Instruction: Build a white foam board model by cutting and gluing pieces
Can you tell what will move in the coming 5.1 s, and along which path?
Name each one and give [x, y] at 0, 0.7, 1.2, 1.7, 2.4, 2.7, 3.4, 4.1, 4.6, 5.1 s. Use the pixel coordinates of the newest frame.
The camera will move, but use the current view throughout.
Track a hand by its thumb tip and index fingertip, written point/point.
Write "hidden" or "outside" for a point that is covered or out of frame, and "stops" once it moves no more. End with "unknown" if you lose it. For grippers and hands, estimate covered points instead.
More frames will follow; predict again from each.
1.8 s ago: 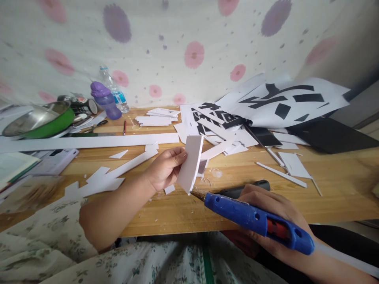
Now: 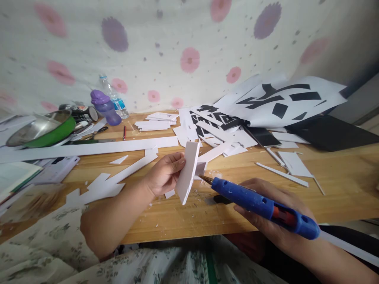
blue hot glue gun: [259, 204] [251, 216] [250, 220] [282, 202] [285, 187] [266, 190] [264, 193] [268, 198] [271, 202] [277, 206]
small white foam board panel: [188, 173] [187, 166] [185, 166] [191, 176] [182, 176] [189, 190] [190, 194] [187, 187] [185, 183] [185, 181]
left hand: [188, 159]/[186, 168] [187, 156]/[183, 162] [187, 155]/[183, 162] [190, 163]/[188, 164] [186, 165]/[178, 170] [190, 181]/[184, 185] [192, 183]/[188, 187] [192, 177]/[187, 182] [190, 173]/[189, 176] [189, 171]/[187, 176]
right hand: [241, 208]/[239, 201] [237, 220]/[234, 213] [238, 223]/[239, 219] [251, 199]/[255, 201] [255, 194]/[262, 199] [245, 199]/[255, 206] [243, 201]/[255, 208] [246, 205]/[255, 209] [248, 211]/[258, 214] [249, 213]/[266, 221]

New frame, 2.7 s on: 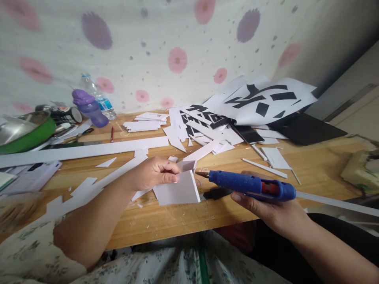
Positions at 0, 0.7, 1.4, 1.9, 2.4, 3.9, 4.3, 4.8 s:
blue hot glue gun: [250, 184] [248, 186] [251, 191] [254, 195] [259, 197] [314, 173] [310, 177] [310, 177]
small white foam board panel: [179, 189] [180, 193] [177, 186] [175, 182] [174, 180] [166, 169] [177, 171] [182, 173]
left hand: [180, 180]/[174, 184] [182, 182]/[178, 186] [181, 176]/[178, 181] [179, 172]/[179, 175] [177, 170]/[176, 175] [168, 156]/[166, 158] [176, 162]/[174, 165] [179, 169]/[179, 172]
right hand: [231, 193]/[241, 199] [228, 195]/[240, 201] [231, 199]/[240, 202] [233, 204]/[242, 206] [234, 206]/[249, 212] [323, 183]/[320, 177] [300, 156]/[296, 147] [231, 177]/[223, 172]

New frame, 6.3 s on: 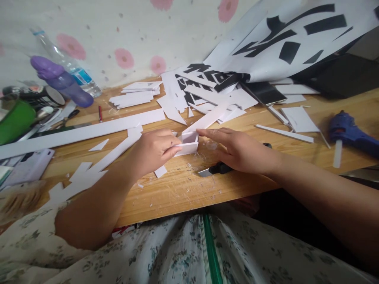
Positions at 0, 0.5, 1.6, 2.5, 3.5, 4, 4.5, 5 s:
left hand: [180, 145]/[180, 149] [180, 147]/[179, 149] [166, 149]/[157, 156] [167, 150]/[158, 157] [166, 150]/[158, 157] [167, 150]/[159, 157] [165, 150]/[166, 150] [161, 151]/[181, 141]
right hand: [217, 148]/[195, 132] [217, 148]/[196, 131] [197, 146]/[190, 131] [196, 146]/[190, 132] [197, 146]/[192, 132] [202, 147]/[189, 131] stops

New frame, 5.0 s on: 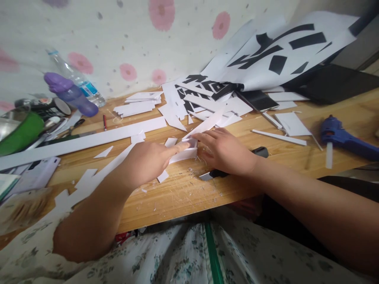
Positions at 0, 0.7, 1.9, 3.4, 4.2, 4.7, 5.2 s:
left hand: [164, 156]/[183, 146] [164, 156]/[181, 147] [172, 154]/[181, 148] [170, 155]/[180, 147] [168, 157]/[180, 148] [165, 161]/[153, 168] [166, 161]/[155, 168]
right hand: [203, 149]/[191, 138] [203, 150]/[191, 138] [202, 150]/[191, 138] [201, 151]/[191, 138] [192, 151]/[195, 141] stops

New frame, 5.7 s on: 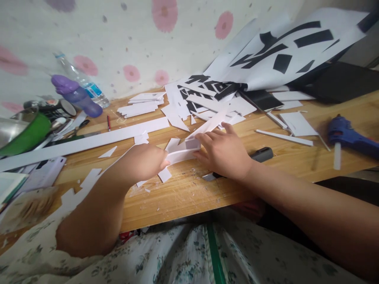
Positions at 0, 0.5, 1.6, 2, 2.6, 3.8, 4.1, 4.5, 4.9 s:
small white foam board panel: [181, 156] [181, 156] [188, 153] [190, 151] [191, 154] [190, 155] [191, 154] [189, 153] [186, 155]
left hand: [168, 161]/[157, 169] [168, 161]/[157, 169] [182, 150]/[183, 147] [180, 152]/[196, 149] [185, 151]/[200, 152] [183, 151]/[196, 153] [183, 152]/[198, 152] [182, 152]/[192, 148] [180, 149]/[178, 151]

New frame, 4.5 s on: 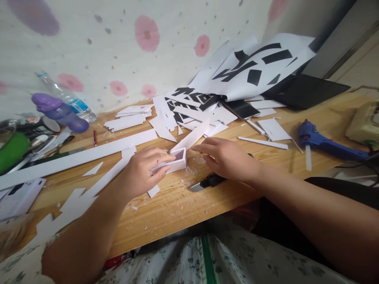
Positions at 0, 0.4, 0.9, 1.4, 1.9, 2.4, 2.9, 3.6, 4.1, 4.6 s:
small white foam board panel: [174, 166] [172, 167] [167, 169] [167, 168] [168, 168] [165, 170] [167, 170] [153, 163] [163, 171] [156, 167]
white foam board model with cross-shaped base: [179, 152] [179, 152] [179, 152] [179, 152] [179, 152] [179, 152] [176, 152] [149, 143] [158, 155] [148, 148]
left hand: [167, 164]/[176, 160] [164, 162]/[163, 164] [164, 164]/[161, 167] [164, 164]/[160, 168] [164, 164]/[159, 169] [159, 158]/[154, 163] [160, 167]/[157, 175] [144, 161]/[143, 166] [162, 166]/[156, 172] [149, 167]/[145, 172]
right hand: [206, 155]/[191, 149] [207, 156]/[192, 152] [203, 163]/[181, 158] [199, 161]/[181, 154] [201, 160]/[181, 155] [205, 153]/[190, 147] [261, 123]/[244, 119] [296, 152]/[273, 147] [283, 161]/[258, 156] [269, 164]/[247, 161]

